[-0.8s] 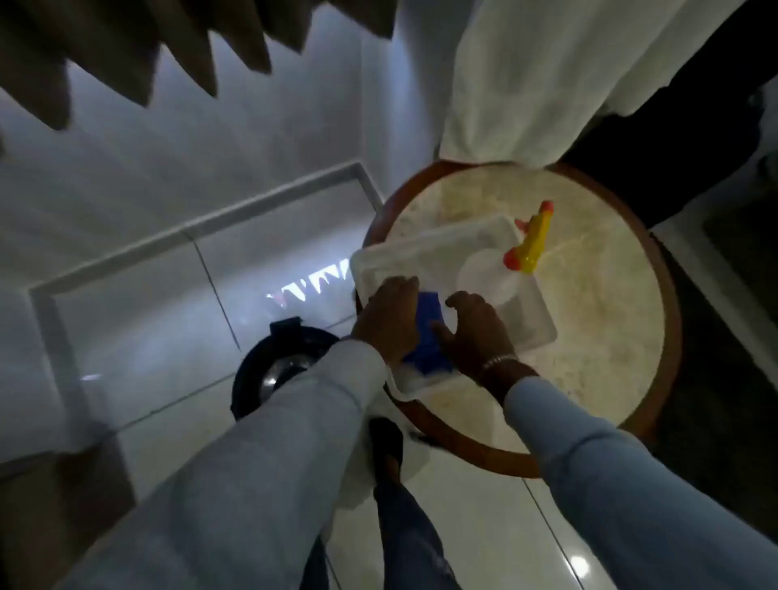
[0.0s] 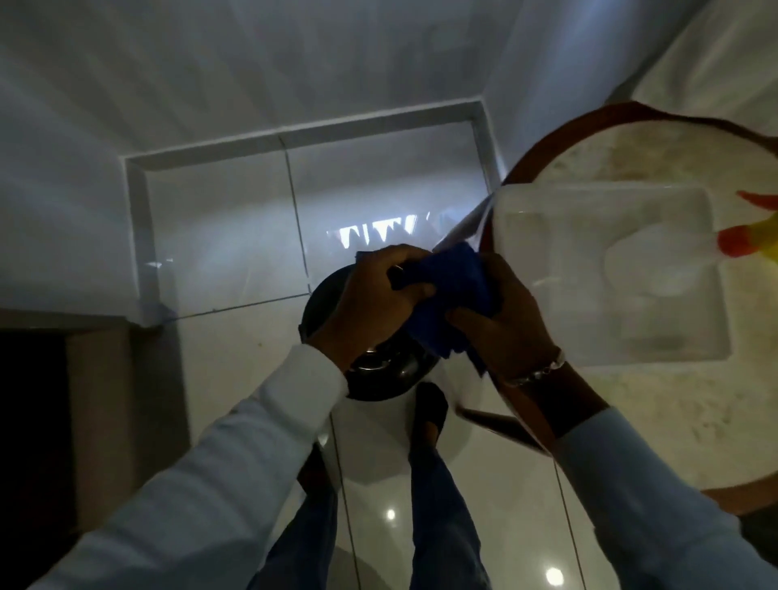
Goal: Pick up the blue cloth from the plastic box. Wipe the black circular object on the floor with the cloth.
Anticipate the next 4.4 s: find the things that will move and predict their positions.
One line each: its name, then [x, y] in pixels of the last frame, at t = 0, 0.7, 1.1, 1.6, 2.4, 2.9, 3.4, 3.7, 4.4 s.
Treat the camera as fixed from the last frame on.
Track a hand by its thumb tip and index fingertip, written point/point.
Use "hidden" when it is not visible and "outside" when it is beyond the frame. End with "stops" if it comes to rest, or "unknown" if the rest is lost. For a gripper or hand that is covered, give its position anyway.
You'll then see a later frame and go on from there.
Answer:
blue cloth: [447, 296] [378, 302] [393, 316] [396, 315] [353, 318] [357, 315] [370, 310] [386, 342] [416, 346]
left hand: [432, 285]/[436, 258] [348, 379]/[334, 302] [350, 376]/[343, 297] [348, 378]/[344, 298] [343, 377]/[333, 297] stops
right hand: [446, 308]/[458, 268] [359, 328]/[373, 304] [369, 335]/[379, 306] [370, 331]/[382, 303] [328, 344]/[335, 314] [330, 337]/[336, 309] [341, 324]/[353, 299] [366, 372]/[364, 344] [413, 380]/[402, 346]

